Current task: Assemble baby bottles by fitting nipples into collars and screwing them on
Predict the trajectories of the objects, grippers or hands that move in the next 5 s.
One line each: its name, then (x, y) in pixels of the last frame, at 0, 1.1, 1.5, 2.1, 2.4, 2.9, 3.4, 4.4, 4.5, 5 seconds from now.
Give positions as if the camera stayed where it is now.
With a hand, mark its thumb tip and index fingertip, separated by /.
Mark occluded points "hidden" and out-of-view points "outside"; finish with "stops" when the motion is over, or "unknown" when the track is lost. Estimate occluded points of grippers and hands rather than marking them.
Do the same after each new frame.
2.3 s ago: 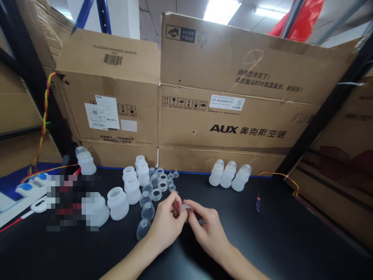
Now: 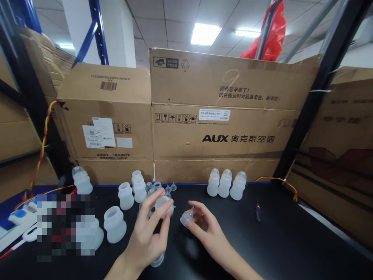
clear collar with fitted nipple: (188, 218) (194, 226) (194, 225) (202, 212) (199, 219) (197, 221) (190, 208) (202, 225) (202, 225) (215, 199)
frosted baby bottle body: (161, 214) (192, 245) (191, 247) (180, 221) (180, 227) (178, 233) (172, 220) (189, 234) (190, 235) (200, 207)
clear dome cap: (145, 230) (145, 230) (145, 230) (145, 230) (145, 230) (145, 230) (145, 230) (145, 230) (145, 230) (154, 221)
left hand: (164, 213)/(173, 203) (199, 243)/(199, 231) (199, 242)/(203, 229) (190, 228)/(182, 213) (187, 225)/(188, 223) (181, 218)/(186, 235) (178, 213)/(181, 224) (191, 240)/(194, 219) (190, 238)/(193, 221) (150, 223)/(168, 209)
right hand: (188, 221)/(189, 205) (197, 234)/(195, 200) (201, 238)/(195, 203) (206, 222)/(203, 192) (204, 228)/(197, 213) (202, 233)/(195, 216) (201, 224)/(199, 220) (199, 216)/(207, 234) (199, 214)/(207, 234) (212, 200)/(208, 194)

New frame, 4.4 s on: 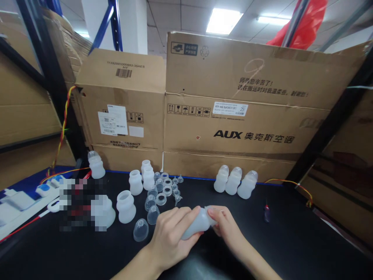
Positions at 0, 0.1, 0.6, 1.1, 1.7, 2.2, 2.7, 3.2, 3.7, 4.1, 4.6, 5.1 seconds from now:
clear collar with fitted nipple: (210, 217) (210, 217) (226, 195) (204, 205) (194, 213) (210, 213) (212, 224) (210, 226) (206, 221) (198, 211) (223, 186) (233, 184)
frosted baby bottle body: (196, 224) (197, 224) (210, 201) (212, 212) (204, 220) (211, 238) (209, 243) (208, 244) (204, 242) (196, 227) (220, 198) (230, 195)
clear dome cap: (153, 215) (153, 215) (162, 209) (172, 202) (189, 210) (205, 207) (210, 218) (209, 220) (205, 216) (198, 206) (223, 181) (234, 179)
translucent collar ring: (161, 199) (161, 199) (161, 199) (161, 199) (161, 199) (161, 199) (161, 199) (161, 199) (161, 199) (161, 199) (161, 199) (168, 204)
left hand: (198, 229)/(202, 210) (197, 227)/(202, 212) (158, 209)/(176, 198) (170, 202)/(176, 196) (192, 214)/(190, 204) (198, 220)/(198, 204) (206, 230)/(208, 214) (206, 232)/(208, 215) (200, 231)/(205, 219) (195, 220)/(193, 207) (176, 207)/(174, 203) (168, 207)/(167, 208)
right hand: (207, 208)/(214, 226) (207, 207)/(214, 226) (221, 194)/(217, 188) (199, 211)/(198, 197) (192, 237)/(194, 199) (212, 209)/(191, 206) (211, 207)/(192, 208) (207, 208)/(193, 209) (210, 206)/(193, 201) (192, 233)/(192, 203) (217, 197)/(220, 190) (226, 200)/(235, 209)

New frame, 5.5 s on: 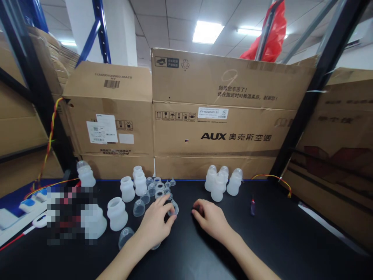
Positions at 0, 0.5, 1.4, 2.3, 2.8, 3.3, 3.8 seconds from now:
translucent collar ring: (173, 208) (183, 223) (182, 209) (181, 212) (180, 215) (182, 215) (183, 213)
clear silicone nipple: (177, 206) (186, 213) (184, 209) (183, 212) stops
left hand: (172, 216)/(174, 218) (183, 233)/(185, 233) (185, 219)/(185, 203) (184, 211)/(182, 209) (182, 211)/(179, 212) (185, 212)/(181, 213) (186, 216)/(183, 211)
right hand: (196, 211)/(195, 211) (190, 219)/(188, 218) (189, 212)/(183, 211) (183, 221)/(185, 216) (184, 212)/(181, 213) stops

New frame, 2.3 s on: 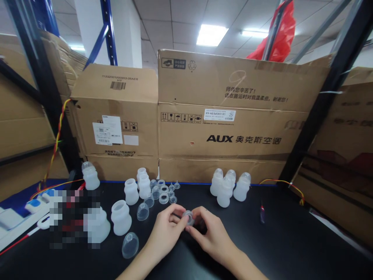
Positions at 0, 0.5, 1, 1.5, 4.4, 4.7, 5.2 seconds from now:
translucent collar ring: (188, 219) (187, 222) (188, 222) (189, 220) (175, 215) (169, 214) (173, 219)
clear silicone nipple: (189, 218) (187, 220) (188, 221) (188, 218) (176, 214) (171, 212) (175, 217)
left hand: (189, 217)/(187, 214) (188, 216)/(185, 218) (190, 218)/(186, 219) (192, 222)/(189, 216) (183, 213)/(182, 209) (176, 212)/(176, 206) (179, 215)/(181, 213)
right hand: (189, 228)/(190, 222) (189, 218)/(186, 219) stops

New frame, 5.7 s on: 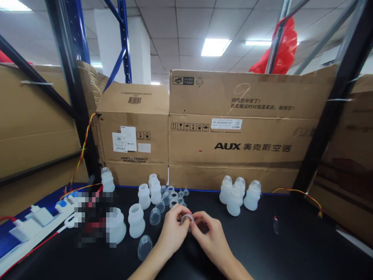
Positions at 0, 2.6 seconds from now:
translucent collar ring: (187, 219) (205, 218)
left hand: (190, 218)/(193, 218) (178, 254)/(165, 211)
right hand: (191, 222)/(189, 221) (175, 260)/(175, 206)

